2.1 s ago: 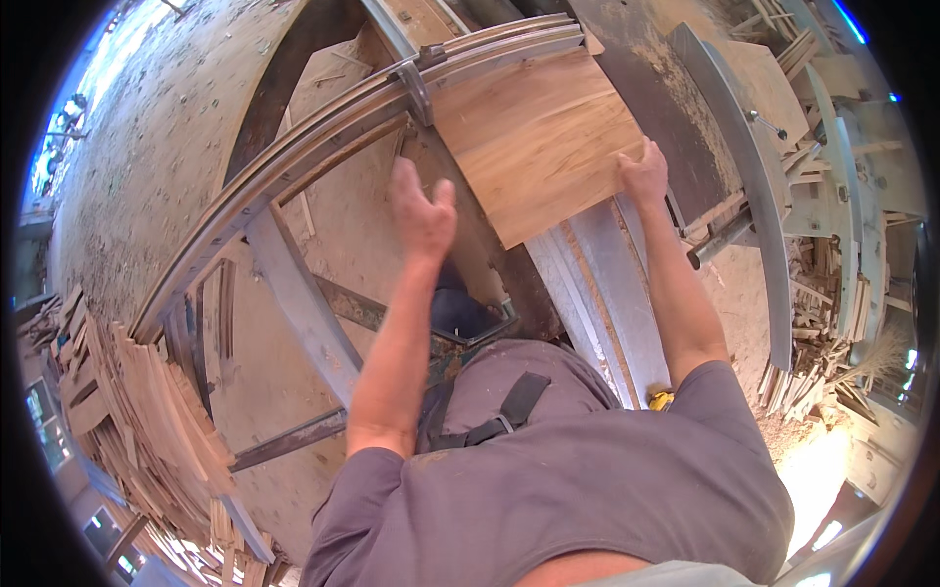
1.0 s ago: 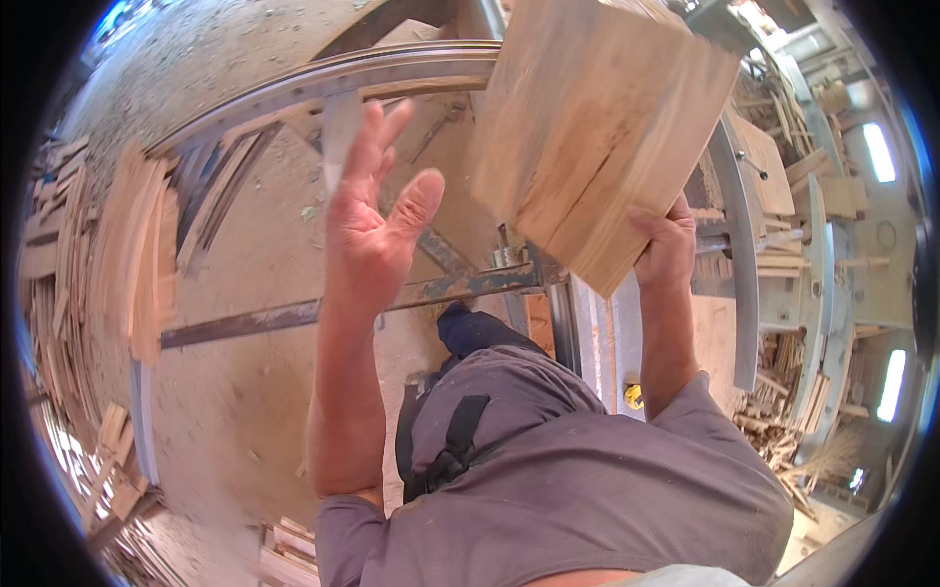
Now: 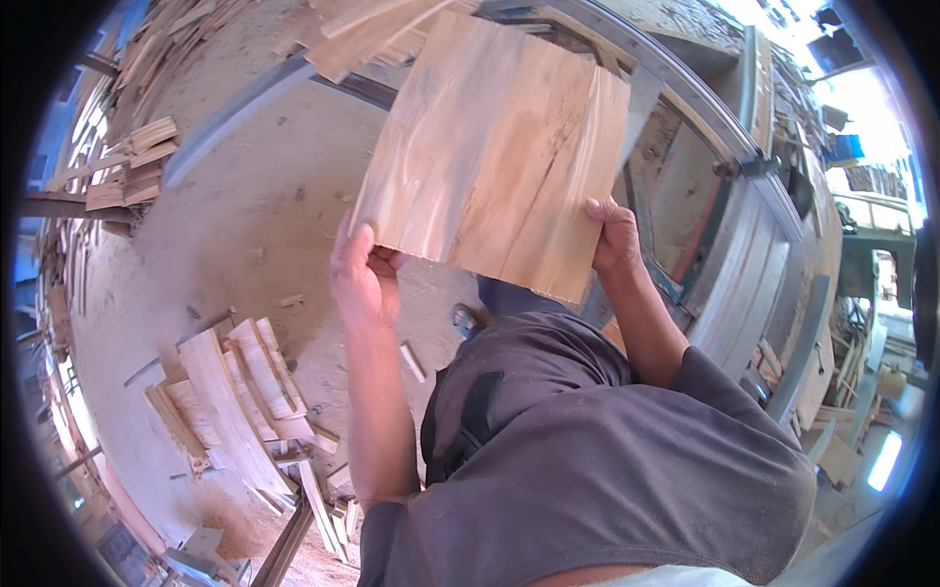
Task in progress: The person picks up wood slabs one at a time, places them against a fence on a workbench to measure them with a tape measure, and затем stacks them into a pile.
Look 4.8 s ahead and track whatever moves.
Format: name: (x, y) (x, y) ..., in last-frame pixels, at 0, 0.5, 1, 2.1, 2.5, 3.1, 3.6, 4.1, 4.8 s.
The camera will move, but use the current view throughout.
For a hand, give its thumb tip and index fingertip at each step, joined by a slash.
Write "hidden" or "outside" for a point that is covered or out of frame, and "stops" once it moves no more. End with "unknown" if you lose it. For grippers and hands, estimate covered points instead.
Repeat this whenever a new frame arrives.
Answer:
square wood panel with dark streak: (496, 158) (461, 141) (375, 186) outside outside outside outside outside outside
left hand: (367, 229)/(367, 202) (372, 229)/(370, 212) (393, 291)/(380, 273) outside outside outside outside outside outside
right hand: (589, 207)/(569, 179) (551, 176)/(525, 161) (464, 131)/(435, 136) (360, 502)/(363, 500) (375, 496)/(377, 493) (343, 445)/(346, 439) (318, 425)/(321, 421) (336, 512)/(340, 503) outside

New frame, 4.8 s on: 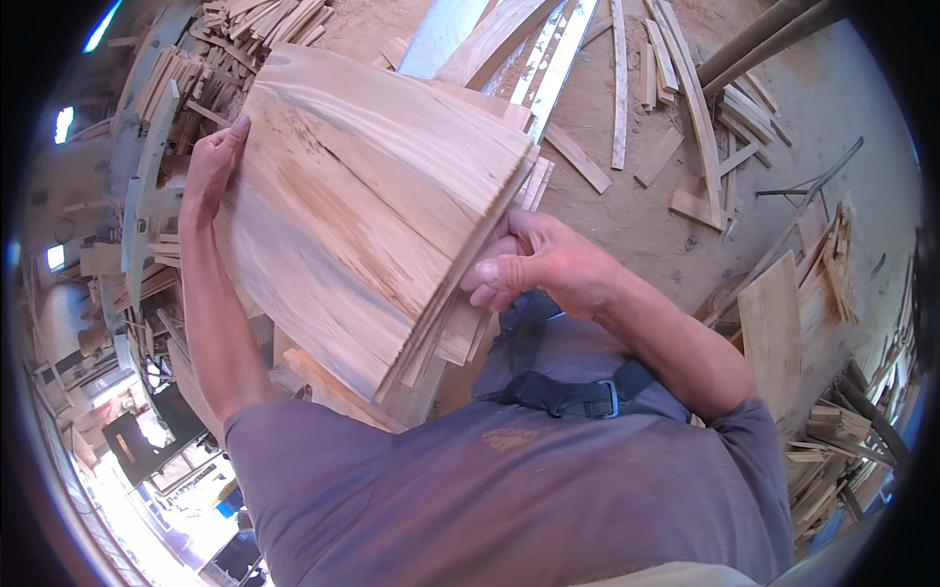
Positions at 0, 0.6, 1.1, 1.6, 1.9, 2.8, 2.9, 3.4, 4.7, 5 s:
square wood panel with dark streak: (374, 213) (338, 183) (342, 135) hidden hidden hidden hidden hidden hidden hidden
glued wood panel with uneven ends: hidden hidden (854, 269) (854, 269) (854, 269) (854, 269) (856, 266) (850, 267) (761, 379) (801, 402)
left hand: (245, 117)/(257, 135) (237, 119)/(254, 131) (294, 68)/(282, 81) (311, 7)/(279, 17) outside (828, 285)/(837, 289) (836, 282)/(846, 287) (863, 221)/(860, 221) (770, 311)/(765, 310) (791, 273)/(787, 273)
right hand: (476, 271)/(475, 244) (445, 239)/(467, 245) (474, 229)/(485, 242) (745, 362)/(741, 358) (714, 427)/(716, 423) (709, 329)/(703, 331) (723, 327)/(718, 329) (762, 314)/(758, 307) (737, 412)/(731, 411) (784, 437)/(787, 438)

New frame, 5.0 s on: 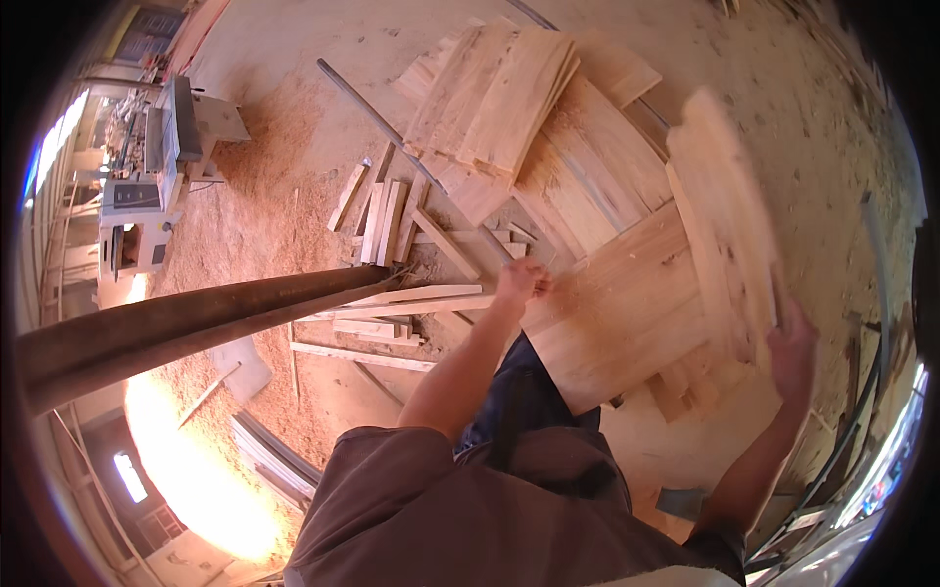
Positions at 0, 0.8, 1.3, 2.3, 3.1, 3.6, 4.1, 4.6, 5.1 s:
glued wood panel with uneven ends: (727, 220) (663, 254) (602, 251) (602, 251) (602, 251) hidden hidden hidden hidden
glued wood panel with uneven ends: (502, 95) (492, 96) (496, 101) (705, 276) (702, 276) (741, 263) stops
wide wood panel with small dark knot: hidden hidden hidden (481, 111) (478, 113) (566, 167) (598, 220) (609, 260) (639, 284)
left hand: (543, 267)/(545, 266) (466, 163)/(464, 166) (440, 144)/(416, 135) (484, 229)/(497, 226) (465, 183)/(465, 181) (536, 261)/(545, 235) (540, 286)/(531, 242) (541, 257)/(551, 249) (575, 268)/(583, 248)
right hand: (766, 337)/(775, 298) (623, 320)/(628, 288) (523, 177)/(521, 173) (757, 345)/(766, 336) (690, 314)/(710, 298) (645, 183)/(607, 182) (638, 289)/(639, 268) (657, 355)/(657, 317) (714, 390)/(711, 361)

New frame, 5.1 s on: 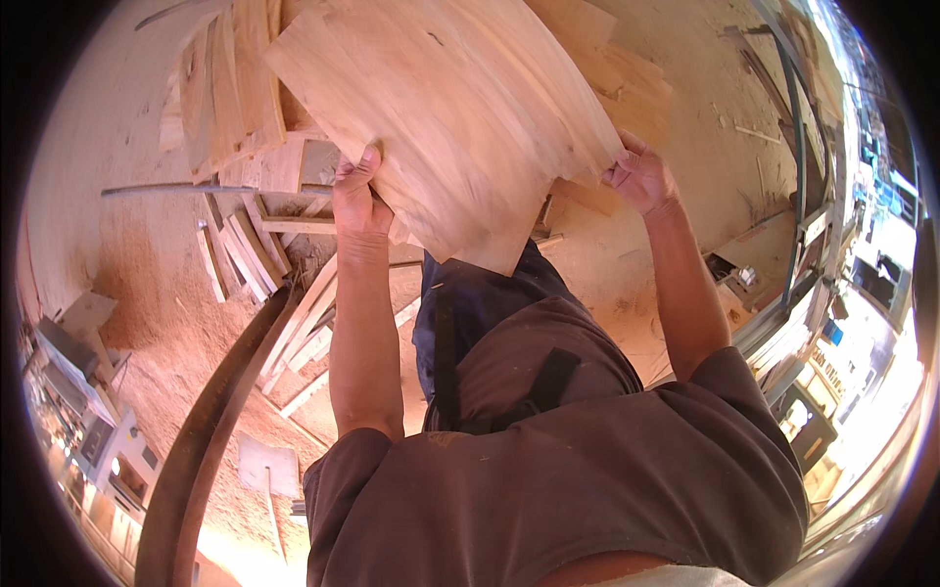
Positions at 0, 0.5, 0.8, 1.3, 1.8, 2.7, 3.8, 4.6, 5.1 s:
wide wood panel with small dark knot: (448, 110) (610, 84) (733, 138) (800, 239) (822, 274) (801, 323) (798, 319) (798, 312) (794, 308)
left hand: (374, 149)/(370, 125) (557, 167)/(529, 120) (633, 77)/(632, 59) (816, 128)/(827, 141) (852, 208)/(847, 212) (795, 280)/(786, 287) (822, 278)/(820, 269) (803, 274)/(799, 270) (805, 273)/(801, 267)
right hand: (621, 153)/(596, 129) (659, 202)/(653, 172) (737, 245)/(741, 225) (816, 290)/(824, 285) (812, 319)/(816, 321) (779, 367)/(783, 363) (784, 316)/(793, 320) (795, 316)/(798, 318) (795, 314)/(796, 316)

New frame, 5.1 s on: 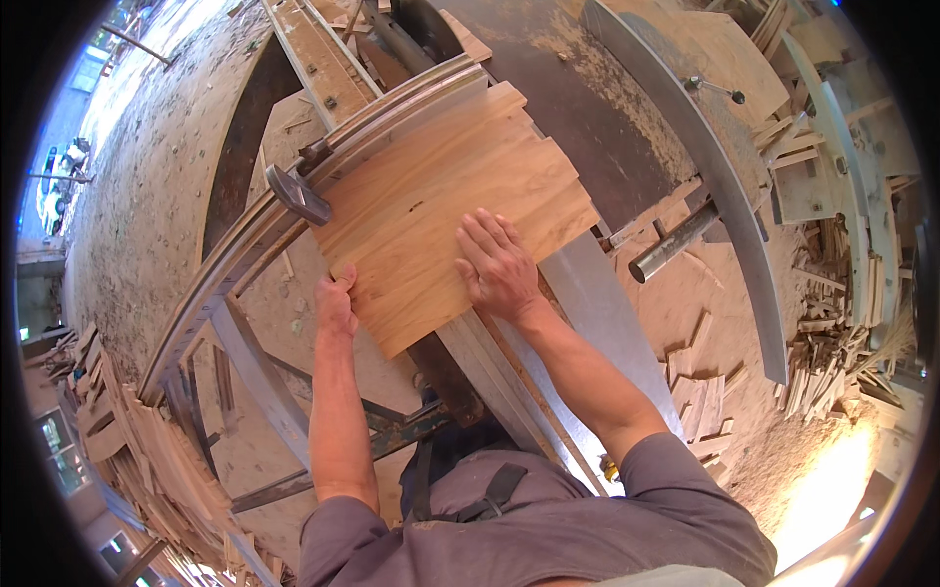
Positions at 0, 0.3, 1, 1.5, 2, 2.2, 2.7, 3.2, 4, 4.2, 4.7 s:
wide wood panel with small dark knot: (448, 217) (449, 209) (419, 163) (377, 111) (353, 84) (351, 88) (349, 101) (374, 152) (404, 291) (408, 271) (544, 192)
sliding saw table with long metal fence: (264, 223) (264, 223) (246, 179) (236, 137) (235, 106) (230, 111) (221, 125) (223, 168) (247, 226) stops
left hand: (351, 263)/(352, 256) (300, 244)/(289, 242) (249, 156)/(249, 166) (241, 113)/(239, 123) (239, 87)/(239, 97) (241, 83)/(240, 96) (239, 88)/(238, 98) (248, 142)/(231, 133) (363, 385)/(363, 373) (297, 326)/(294, 311) (403, 257)/(391, 237)
right hand: (461, 262)/(463, 232) (445, 258)/(457, 207) (410, 212)/(425, 161) (374, 150)/(389, 105) (357, 114)/(369, 73) (362, 110)/(370, 70) (363, 119)/(375, 77) (391, 177)/(401, 126) (350, 229)/(362, 200) (378, 155)/(392, 143) (661, 197)/(650, 191)

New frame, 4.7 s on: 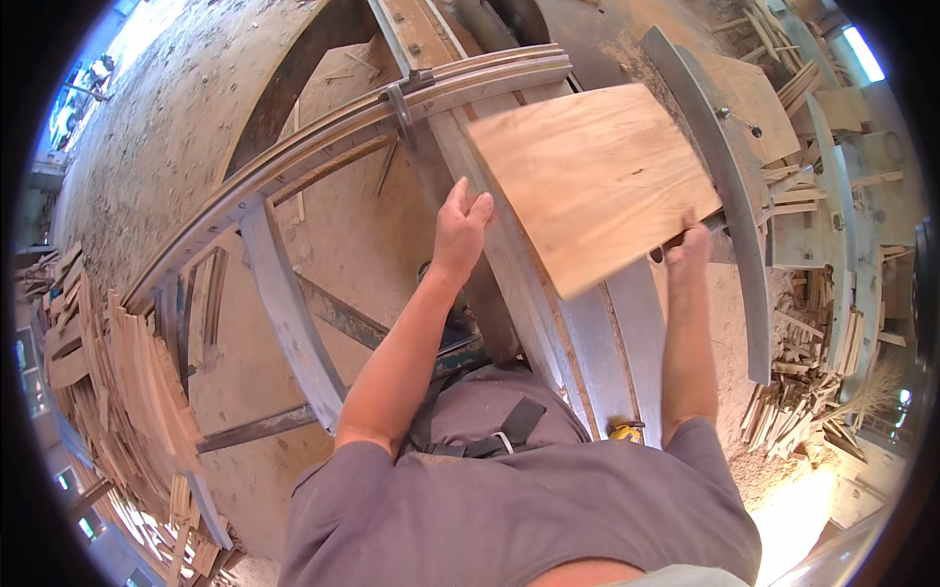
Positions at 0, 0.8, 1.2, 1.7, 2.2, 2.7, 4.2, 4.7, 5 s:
wide wood panel with small dark knot: (595, 179) (531, 167) (528, 169) (525, 158) (521, 140) (527, 141) (508, 138) (507, 142) (508, 146)
sliding saw table with long metal fence: (323, 144) (323, 144) (323, 144) (323, 136) (318, 124) (310, 118) (317, 107) (329, 110) (323, 121)
left hand: (488, 197)/(469, 182) (456, 212)/(421, 192) (368, 136)/(348, 128) (350, 90)/(340, 109) (339, 83)/(328, 102) (329, 77)/(321, 96) (329, 72)/(322, 84) (348, 101)/(334, 88) (451, 207)/(420, 185)
right hand: (690, 204)/(680, 198) (609, 195)/(600, 204) (601, 197)/(604, 228) (544, 205)/(549, 185) (515, 190)/(526, 155) (515, 184)/(526, 155) (535, 158)/(532, 148) (542, 163)/(540, 152) (544, 147)/(552, 146)

